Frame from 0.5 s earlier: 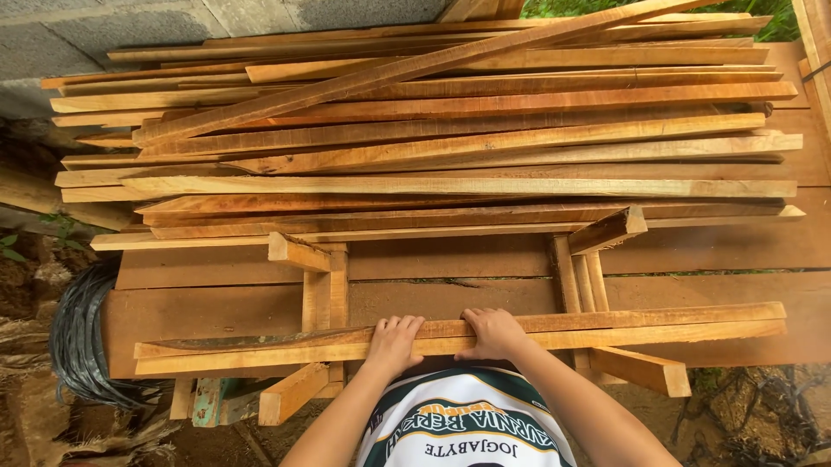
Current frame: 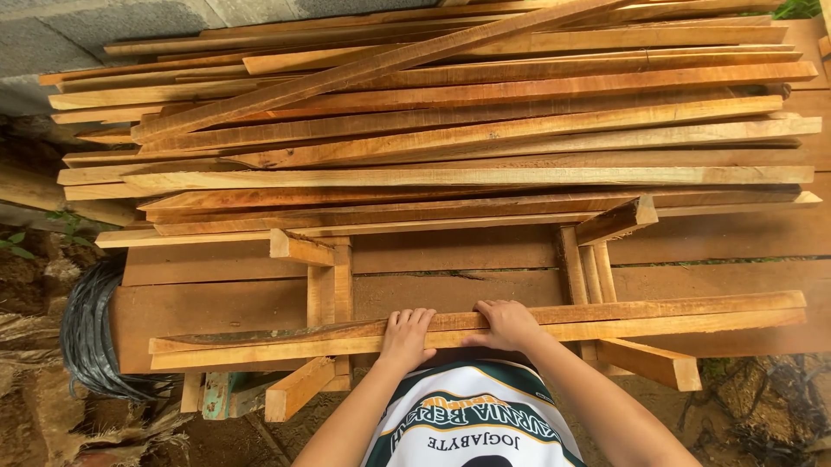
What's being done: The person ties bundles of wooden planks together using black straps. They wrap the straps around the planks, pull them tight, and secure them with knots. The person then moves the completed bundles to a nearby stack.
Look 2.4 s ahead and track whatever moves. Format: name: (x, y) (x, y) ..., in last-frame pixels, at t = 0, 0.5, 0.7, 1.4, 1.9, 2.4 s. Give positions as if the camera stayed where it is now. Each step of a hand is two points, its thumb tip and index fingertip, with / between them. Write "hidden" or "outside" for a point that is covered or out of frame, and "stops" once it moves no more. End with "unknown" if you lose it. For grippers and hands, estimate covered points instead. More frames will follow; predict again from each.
pair of long wooden planks: (475, 330) (474, 326) (473, 326) (482, 311) (485, 286) (485, 286)
left hand: (431, 352)/(432, 312) (428, 352)/(428, 313) (428, 353)/(427, 315) (447, 333)/(429, 319) (397, 154)/(387, 138) (378, 154)/(368, 132)
right hand: (464, 341)/(479, 316) (456, 325)/(484, 320) (454, 326)/(482, 320) (461, 290)/(474, 296) (497, 151)/(507, 122) (503, 137)/(515, 112)

